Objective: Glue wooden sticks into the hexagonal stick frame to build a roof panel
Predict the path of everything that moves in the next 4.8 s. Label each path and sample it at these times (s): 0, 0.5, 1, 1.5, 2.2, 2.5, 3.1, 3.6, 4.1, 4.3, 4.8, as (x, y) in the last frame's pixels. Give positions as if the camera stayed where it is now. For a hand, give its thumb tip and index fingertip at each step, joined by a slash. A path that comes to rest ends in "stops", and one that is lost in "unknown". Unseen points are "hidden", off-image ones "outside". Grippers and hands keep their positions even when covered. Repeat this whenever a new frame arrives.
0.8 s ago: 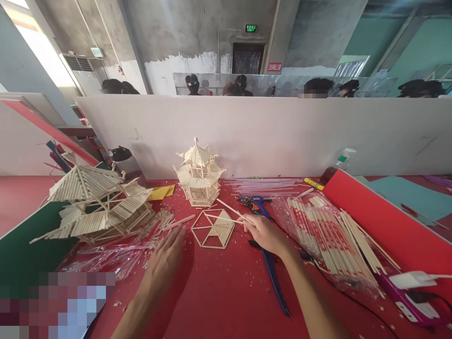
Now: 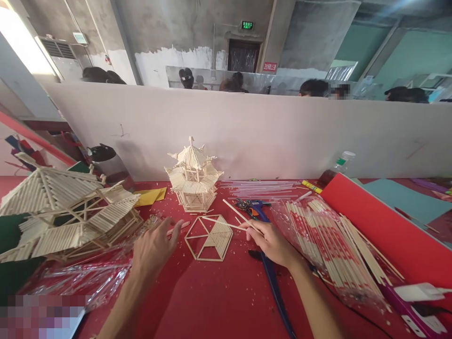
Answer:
long wooden stick: (226, 224) (207, 228) (189, 241) (185, 249) (195, 239) (196, 239) (196, 238) (192, 242) (192, 241) (191, 240) (186, 237)
long wooden stick: (241, 216) (228, 223) (220, 225) (233, 214) (240, 249) stops
blue-handled cutters: (272, 278) (272, 278) (272, 278) (272, 278) (272, 278) (272, 278) (272, 278) (268, 263) (266, 248) (244, 240) (200, 226)
left hand: (179, 223)/(174, 228) (182, 230)/(180, 239) (183, 226)/(188, 237) (191, 236)/(193, 230) (194, 243)/(198, 237) (195, 244)/(201, 239) (195, 244)/(200, 239) (194, 240)/(198, 239) (192, 240)/(198, 235) (191, 241)/(198, 237) (187, 235)/(194, 220)
right hand: (246, 228)/(239, 229) (230, 235)/(221, 235) (226, 238)/(223, 247) (255, 251)/(233, 219) unknown

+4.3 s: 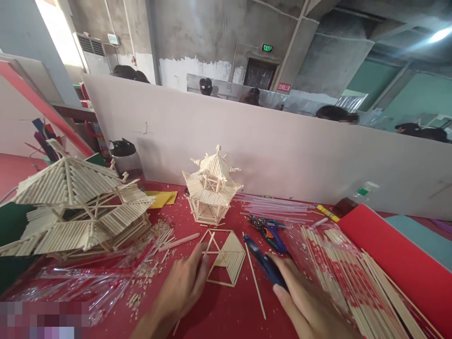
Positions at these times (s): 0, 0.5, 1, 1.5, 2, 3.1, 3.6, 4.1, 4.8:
long wooden stick: (205, 257) (201, 253) (202, 251) (203, 251) (203, 251) (203, 248) (197, 276) (197, 280) (206, 280)
blue-handled cutters: (270, 268) (225, 244) (220, 233) (219, 232) (220, 235) (223, 236) (251, 235) (255, 239) (272, 269)
left hand: (206, 258)/(211, 253) (203, 251)/(210, 234) (203, 253)/(208, 238) (204, 256)/(206, 240) (202, 255)/(206, 241) (203, 252)/(208, 238) (204, 250)/(202, 233) (206, 246)/(205, 241) (205, 244)/(199, 239)
right hand: (278, 287)/(272, 258) (227, 249)/(218, 240) (224, 249)/(216, 240) (224, 250)/(216, 242) (224, 250)/(215, 242) (226, 245)/(219, 251) (252, 240)/(253, 242) (251, 242)/(251, 238) (271, 271)/(274, 272)

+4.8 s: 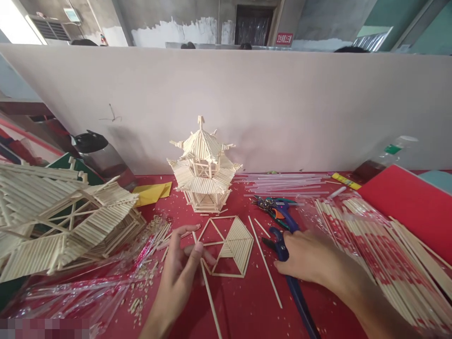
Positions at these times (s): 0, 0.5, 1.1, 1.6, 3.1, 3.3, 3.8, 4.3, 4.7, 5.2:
long wooden stick: (207, 282) (235, 283) (222, 260) (225, 264) (237, 260) (234, 261) (231, 247) (227, 259) (227, 257) (226, 255)
left hand: (201, 242)/(196, 234) (204, 243)/(203, 248) (203, 243)/(202, 248) (207, 249)/(206, 260) (214, 264)/(217, 262) (210, 265)/(214, 266) (213, 260)/(214, 264) (209, 263)/(213, 271) (201, 254)/(203, 261) (211, 263)/(213, 263)
right hand: (284, 258)/(287, 256) (248, 265)/(250, 255) (233, 264)/(230, 277) (234, 266)/(236, 279) (256, 260)/(249, 269) (255, 261)/(248, 271) (242, 248)/(238, 256) (240, 260)/(236, 268) (237, 259)/(235, 267) (236, 256)/(234, 264)

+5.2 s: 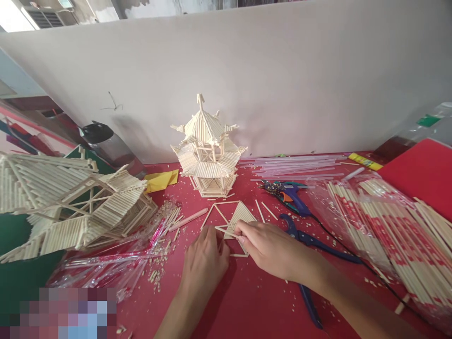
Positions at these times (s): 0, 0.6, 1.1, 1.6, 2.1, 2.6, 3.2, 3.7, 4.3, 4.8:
long wooden stick: (233, 235) (233, 236) (234, 236) (243, 222) (245, 239) (241, 242) stops
left hand: (219, 243)/(221, 243) (217, 243)/(221, 249) (192, 226)/(195, 232) (190, 227)/(192, 227) (205, 234)/(215, 231) (217, 245)/(221, 245) (218, 251)/(222, 249) (218, 246)/(222, 254) (214, 246)/(219, 255) (218, 244)/(223, 250)
right hand: (243, 237)/(241, 243) (243, 238)/(242, 246) (243, 237)/(243, 246) (251, 224)/(251, 232) (256, 237)/(254, 245) (257, 239)/(251, 247) (256, 239)/(253, 250) (255, 239)/(251, 247) (253, 240)/(251, 249) (251, 239)/(251, 249)

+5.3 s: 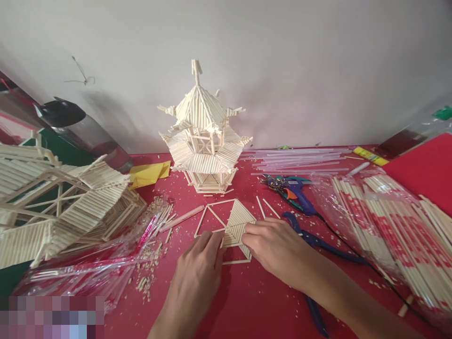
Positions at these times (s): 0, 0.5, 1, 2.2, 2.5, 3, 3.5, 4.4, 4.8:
pink pen: (182, 218) (182, 218) (182, 218) (182, 218) (182, 218) (182, 218) (182, 218) (182, 218) (166, 227)
left hand: (216, 246)/(224, 246) (215, 245)/(223, 242) (202, 243)/(214, 239) (214, 248)/(222, 250) (212, 249)/(221, 252) (211, 250)/(221, 256) (220, 256)/(237, 255) (215, 256)/(233, 255) (216, 257)/(237, 248)
right hand: (252, 241)/(253, 253) (253, 243)/(251, 256) (253, 247)/(250, 259) (252, 253)/(248, 261) (253, 251)/(248, 261) (254, 252)/(250, 261) (253, 253)/(245, 259) (219, 233)/(224, 243) (180, 222)/(181, 225)

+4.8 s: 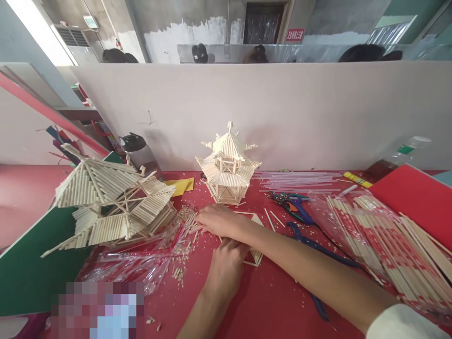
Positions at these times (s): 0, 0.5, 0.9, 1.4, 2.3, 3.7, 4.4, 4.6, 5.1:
long wooden stick: hidden (265, 251) (265, 251) (277, 254) (296, 255) (300, 251) stops
pink pen: (196, 228) (200, 221) (199, 223) (231, 203) (266, 263) (270, 260) stops
left hand: (235, 254)/(251, 249) (237, 254)/(250, 252) (237, 251)/(250, 254) (237, 250)/(253, 253) (228, 252)/(248, 247) (235, 248)/(240, 247) (231, 250)/(238, 248) (235, 250)/(240, 248) (234, 256)/(255, 252)
right hand: (206, 225)/(206, 228) (218, 224)/(206, 220) (210, 223)/(209, 223) (240, 214)/(226, 206) (264, 253)/(260, 253) (265, 249)/(265, 252) stops

